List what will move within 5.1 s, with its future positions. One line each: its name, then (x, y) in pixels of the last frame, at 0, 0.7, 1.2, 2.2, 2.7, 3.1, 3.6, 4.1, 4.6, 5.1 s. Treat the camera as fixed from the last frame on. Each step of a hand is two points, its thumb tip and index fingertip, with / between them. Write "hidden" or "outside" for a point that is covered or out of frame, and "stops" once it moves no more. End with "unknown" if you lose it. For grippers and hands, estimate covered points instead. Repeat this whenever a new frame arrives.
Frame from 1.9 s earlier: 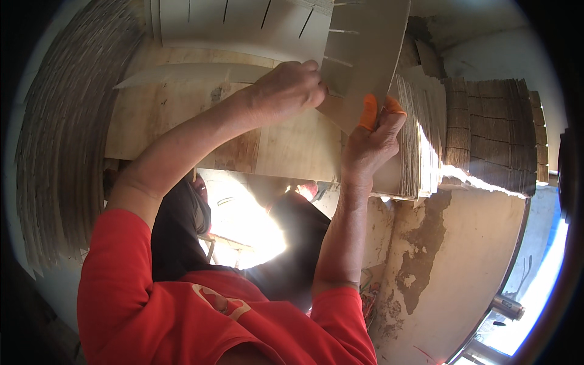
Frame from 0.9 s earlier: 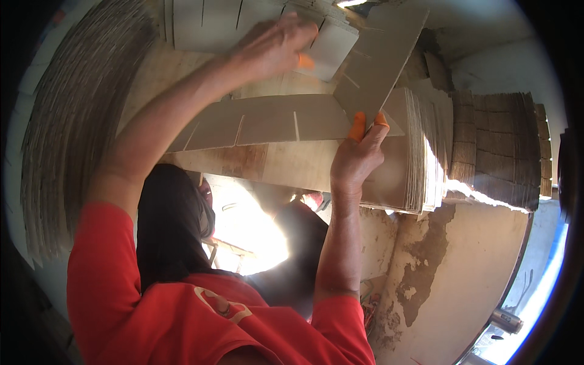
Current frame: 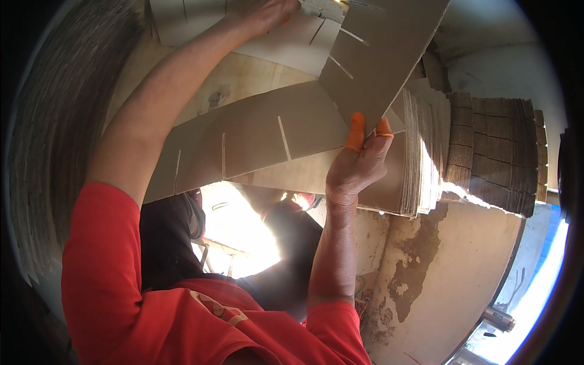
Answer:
short slotted cardboard divider: (381, 55) (379, 60) (373, 64) (356, 65) (367, 61) (364, 54) (359, 53) (361, 58) (358, 62) (340, 78)
long slotted cardboard strip: (255, 132) (258, 136) (262, 136) (253, 149) (254, 138) (250, 145) (245, 154) (249, 155) (251, 153) (251, 144)
long slotted cardboard strip: (260, 38) (233, 41) (242, 67) (225, 103) (259, 103) (254, 104) (248, 112) (253, 116) stops
long slotted cardboard strip: hidden (251, 29) (251, 29) (251, 29) (251, 29) (268, 42) (255, 42) (223, 36) (229, 49) (240, 74)
left hand: (283, 16)/(288, 14) (291, 45)/(293, 46) (307, 71)/(312, 74) (302, 99)/(313, 96) (302, 33)/(305, 16) (277, 9)/outside (285, 20)/(283, 14) (291, 27)/(294, 28) (296, 39)/(300, 40) (303, 63)/(308, 58)
right hand: (359, 120)/(377, 109) (364, 124)/(388, 109) (360, 124)/(388, 105) (347, 125)/(371, 104) (347, 125)/(369, 110) (347, 125)/(372, 104) (345, 129)/(375, 106) (346, 128)/(371, 106) (347, 128)/(369, 107) (341, 127)/(359, 108)

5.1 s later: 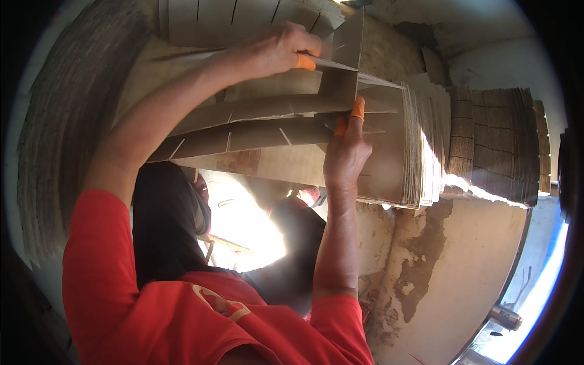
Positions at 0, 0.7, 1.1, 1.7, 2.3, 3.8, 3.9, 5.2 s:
short slotted cardboard divider: (341, 73) (350, 60) (347, 57) (344, 68) (338, 71) (335, 111) (337, 113) (323, 179)
long slotted cardboard strip: (256, 136) (252, 145) (249, 148) (251, 141) (250, 142) (236, 146) (240, 147) (242, 139)
long slotted cardboard strip: (260, 108) (254, 106) (244, 110) (253, 108) (252, 110) (217, 129) (219, 130) (159, 167)
long slotted cardboard strip: (246, 57) (258, 83) (252, 86) (257, 87) (256, 88) (241, 75) (244, 75) (215, 66)
long slotted cardboard strip: (251, 18) (280, 38) (267, 40) (265, 47) (269, 53) (254, 46) (259, 47) (212, 36)
short slotted cardboard divider: (386, 148) (386, 148) (386, 148) (386, 148) (386, 148) (386, 148) (386, 148) (346, 86)
left hand: (305, 58)/(310, 54) (287, 10)/(295, 6) (297, 15)/(289, 12) (297, 29)/(305, 25) (295, 37)/(302, 29) (239, 63)/(241, 54) (240, 62)/(242, 52) (223, 131)/(223, 119)
right hand: (343, 120)/(360, 101) (341, 122)/(364, 95) (340, 120)/(363, 95) (342, 129)/(359, 100) (344, 133)/(359, 100) (382, 151)/(398, 138) (394, 157)/(413, 146) (383, 141)/(411, 109)

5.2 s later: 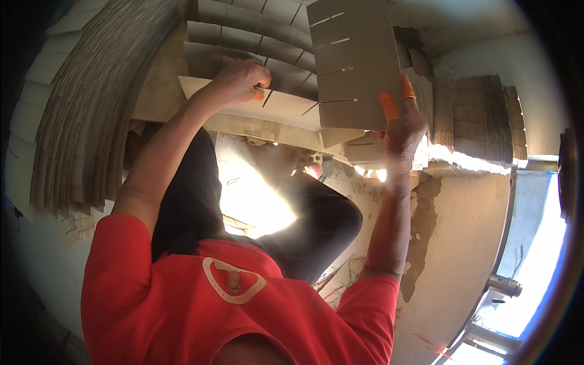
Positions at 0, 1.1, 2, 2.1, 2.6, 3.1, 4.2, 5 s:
short slotted cardboard divider: (356, 64) (354, 58) (341, 60) (340, 60) (334, 60) (316, 60) (313, 62) (313, 64)
left hand: (257, 96)/(258, 87) (272, 94)/(271, 91) (272, 93)/(272, 91) (273, 94)/(273, 91) (274, 94)/(274, 91) (275, 92)/(276, 87) (273, 92)/(271, 91) (278, 91)/(277, 85)
right hand: (383, 97)/(399, 78) (383, 84)/(399, 65) (369, 83)/(380, 63) (369, 83)/(381, 65) (363, 88)/(373, 68) (332, 87)/(343, 60) (329, 97)/(338, 64) (330, 105)/(340, 70)

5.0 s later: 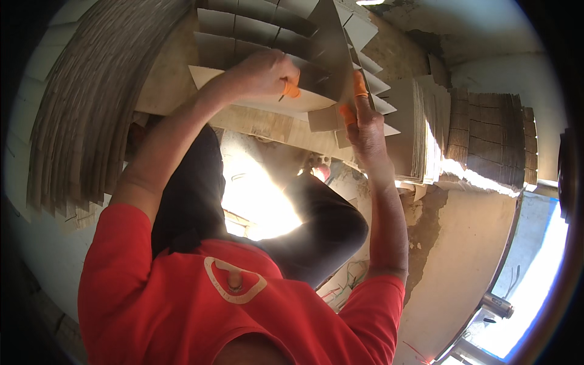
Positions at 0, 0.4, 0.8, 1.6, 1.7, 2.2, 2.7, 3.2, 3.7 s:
long slotted cardboard strip: (281, 101) (277, 98) (277, 98) (277, 98) (277, 98) (277, 98) (277, 98) (270, 100) (268, 99)
long slotted cardboard strip: (274, 16) (263, 14) (259, 22) (264, 24) stops
short slotted cardboard divider: (332, 66) (333, 64) (332, 68) (317, 72) (315, 73) (320, 79) stops
short slotted cardboard divider: (401, 126) (401, 126) (401, 126) (401, 126) (401, 126) (401, 126) (409, 123) (333, 46) (310, 40)
left hand: (291, 91)/(291, 84) (279, 14)/(285, 7) (270, 25)/(277, 17) (275, 25)/(279, 17) (271, 25)/(276, 17) (242, 22)/(249, 1) (233, 74)/(234, 53) (253, 90)/(258, 78) (249, 86)/(255, 82)
right hand: (346, 110)/(360, 73) (345, 113)/(359, 76) (351, 115)/(361, 76) (327, 121)/(331, 85) (327, 119)/(333, 89) (400, 149)/(417, 141) (427, 138)/(424, 144) (394, 71)/(410, 47) (368, 58)/(382, 33)

